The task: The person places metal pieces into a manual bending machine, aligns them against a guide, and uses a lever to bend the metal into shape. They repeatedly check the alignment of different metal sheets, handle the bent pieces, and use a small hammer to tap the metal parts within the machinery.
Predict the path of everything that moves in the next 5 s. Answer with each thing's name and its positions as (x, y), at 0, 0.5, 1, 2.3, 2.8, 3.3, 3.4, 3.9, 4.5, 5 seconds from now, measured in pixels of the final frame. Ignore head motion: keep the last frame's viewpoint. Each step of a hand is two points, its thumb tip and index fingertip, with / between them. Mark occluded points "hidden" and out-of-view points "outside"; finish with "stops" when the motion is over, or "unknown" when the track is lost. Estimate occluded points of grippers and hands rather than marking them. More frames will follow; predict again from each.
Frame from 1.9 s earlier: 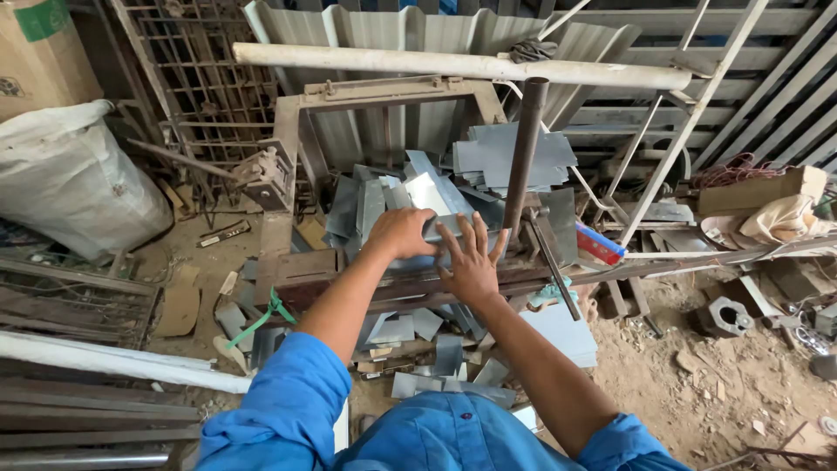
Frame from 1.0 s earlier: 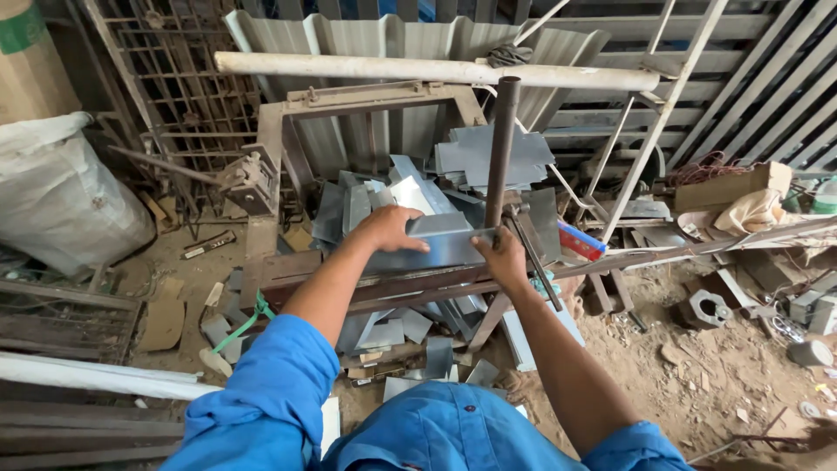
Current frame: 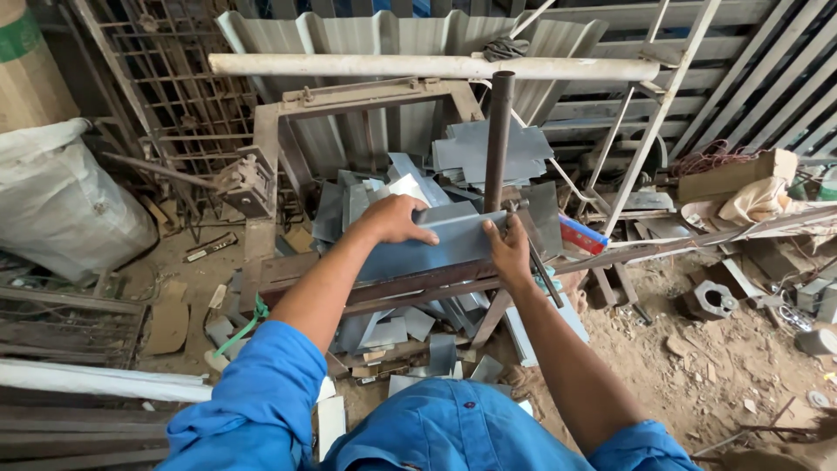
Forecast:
notched galvanized metal sheet: (432, 246) (424, 249) (411, 248) (413, 251) (414, 247) (421, 246) (425, 245) (433, 243) (430, 280) (425, 283)
brown pipe lever of the bending machine: (497, 144) (497, 144) (497, 144) (497, 144) (497, 144) (497, 144) (497, 144) (499, 154) (515, 302) (511, 307)
left hand: (433, 246)/(427, 220) (429, 252)/(426, 220) (423, 244)/(412, 209) (422, 251)/(413, 215) (430, 249)/(424, 212) (430, 244)/(416, 213) (428, 243)/(416, 211) (428, 249)/(415, 215) (434, 304)/(428, 286) (450, 303)/(438, 288)
right hand: (486, 222)/(491, 221) (428, 264)/(492, 211) (415, 268)/(451, 203) (414, 275)/(448, 219) (419, 269)/(455, 216) (439, 263)/(456, 213) (460, 230)/(501, 187) (521, 83)/(498, 86) (520, 355)/(529, 332) (512, 368)/(527, 344)

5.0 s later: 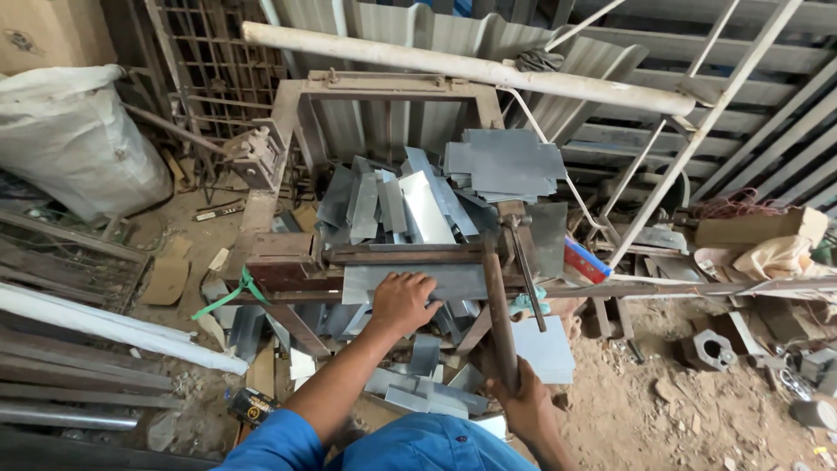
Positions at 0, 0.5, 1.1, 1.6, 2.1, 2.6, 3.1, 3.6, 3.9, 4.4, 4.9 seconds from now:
notched galvanized metal sheet: (418, 280) (421, 276) (417, 275) (427, 239) (438, 254) (423, 243) (416, 259) (410, 260) (411, 265) (412, 264) (410, 271)
brown pipe lever of the bending machine: (500, 318) (502, 315) (506, 328) (500, 159) stops
left hand: (439, 304)/(430, 287) (441, 299)/(431, 284) (437, 301)/(433, 279) (444, 233)/(433, 202) (437, 262)/(441, 212) (402, 262)/(366, 225) (388, 332)/(393, 326) (382, 329)/(401, 324) (397, 332)/(403, 336) (398, 331)/(402, 336) (396, 336)/(400, 343)
right hand: (491, 380)/(510, 358) (494, 371)/(510, 353) (515, 343)/(504, 339) (498, 240)/(518, 216) (465, 273)/(474, 254) (441, 312)/(417, 289) (421, 317)/(403, 299) (418, 332)/(401, 311) (439, 370)/(432, 344) (492, 429)/(502, 405) (490, 437)/(496, 421)

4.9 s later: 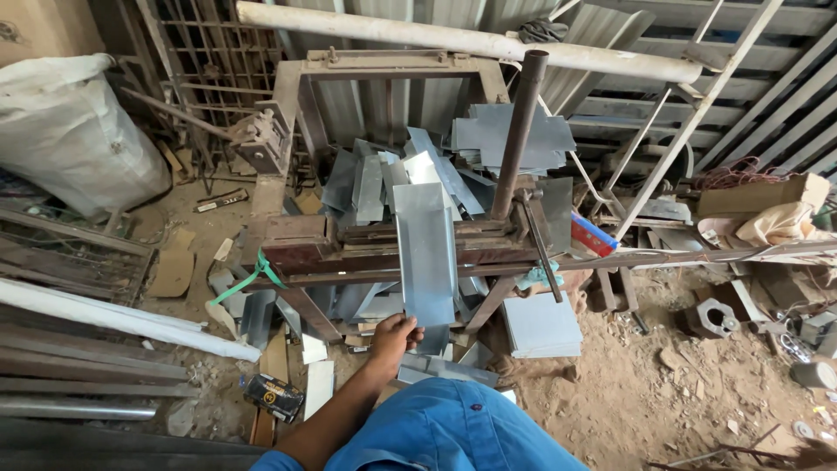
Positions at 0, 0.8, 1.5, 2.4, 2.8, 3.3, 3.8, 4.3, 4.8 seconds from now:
notched galvanized metal sheet: (425, 254) (431, 263) (447, 274) (365, 283) (275, 284) (258, 275) (228, 289) (202, 283) (227, 278)
small metal-handled hammer: (540, 247) (540, 247) (540, 247) (545, 232) (547, 233) (520, 280) (457, 293) (392, 294) (431, 310)
left hand: (413, 319)/(416, 326) (424, 311)/(427, 316) (417, 322)/(413, 313) (343, 287)/(376, 271) (285, 285)/(266, 267) (256, 280)/(239, 254) (223, 290)/(223, 268) (195, 290)/(201, 270) (222, 284)/(205, 258)
right hand: (508, 415)/(514, 400) (500, 370)/(492, 368) (444, 300)/(440, 287) (540, 265)/(557, 229) (545, 257)/(550, 242) (512, 316)/(526, 297) (461, 322)/(465, 298) (410, 324)/(408, 298) (443, 342)/(442, 316)

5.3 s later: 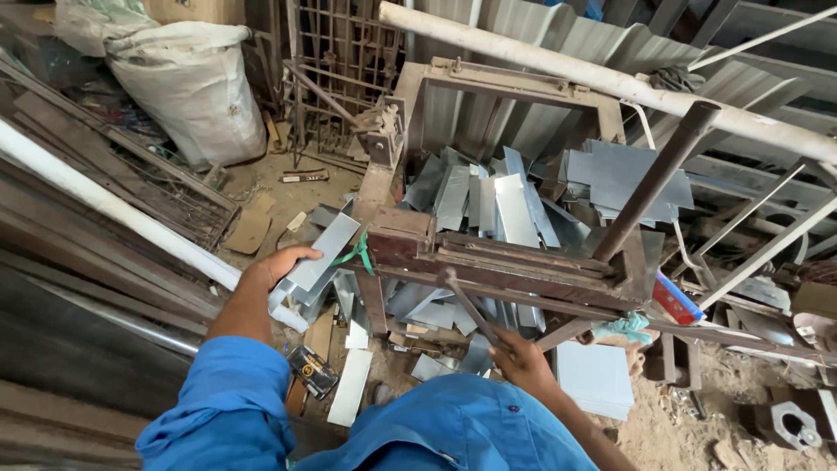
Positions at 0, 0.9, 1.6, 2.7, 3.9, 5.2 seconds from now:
notched galvanized metal sheet: (322, 254) (324, 257) (323, 257) (322, 256) (333, 272) (290, 284)
small metal-handled hammer: (473, 311) (358, 236) (355, 236) (358, 239) (462, 285) (627, 297)
left hand: (319, 254)/(324, 264) (323, 255)/(332, 249) (325, 255)/(334, 246) (323, 254)/(331, 244) (355, 281)/(319, 264) (276, 294)/(258, 270)
right hand: (490, 351)/(492, 326) (362, 278)/(369, 238) (364, 285)/(371, 241) (364, 283)/(366, 244) (464, 327)/(472, 292) (613, 327)/(648, 296)

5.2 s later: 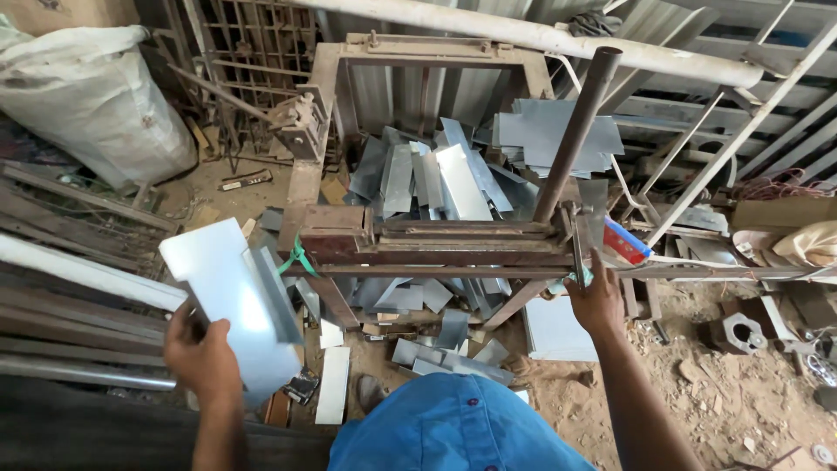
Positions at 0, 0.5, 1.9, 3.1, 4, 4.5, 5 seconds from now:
notched galvanized metal sheet: (235, 307) (435, 257) (452, 269) (447, 272) (437, 294) (390, 288) (405, 316)
small metal-handled hammer: (577, 251) (585, 269) stops
left hand: (221, 322)/(197, 300) (408, 250)/(406, 228) (418, 282)/(434, 282) (416, 296)/(430, 300) (393, 317)/(400, 311) (393, 329)/(361, 306) (382, 350)/(372, 309)
right hand: (569, 282)/(596, 246) (473, 318)/(470, 274) (496, 280)/(473, 270) (471, 315)/(479, 278) (471, 266)/(438, 270) (399, 279)/(391, 286) (516, 305)/(513, 300)

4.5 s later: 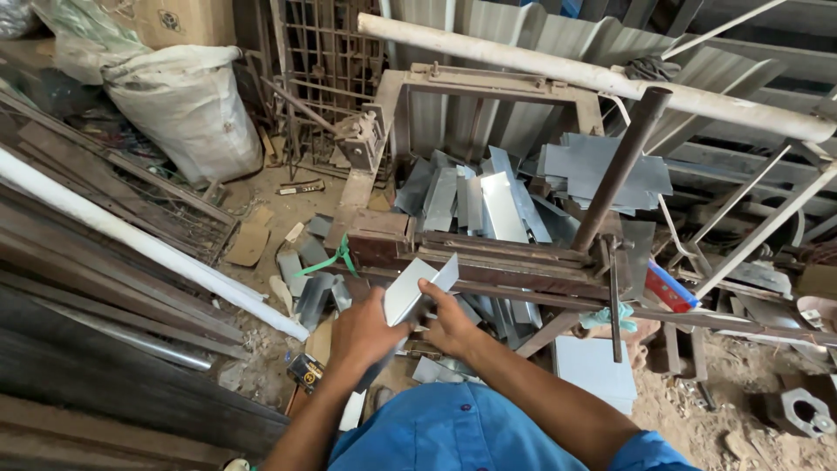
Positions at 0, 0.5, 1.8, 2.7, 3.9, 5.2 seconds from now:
notched galvanized metal sheet: (416, 290) (427, 319) (456, 284) (453, 286) (456, 286) (525, 267)
small metal-handled hammer: (615, 300) (615, 300) (518, 291) (498, 277) (530, 283) (627, 303)
left hand: (413, 327)/(386, 301) (400, 348)/(396, 308) (437, 300)/(441, 270) (433, 301)/(437, 266) (430, 303)/(438, 269) (519, 324)/(513, 288)
right hand: (426, 283)/(417, 291) (539, 327)/(537, 323) (527, 331)/(535, 295) (510, 316)/(507, 282) (538, 324)/(541, 291) (508, 315)/(529, 276)

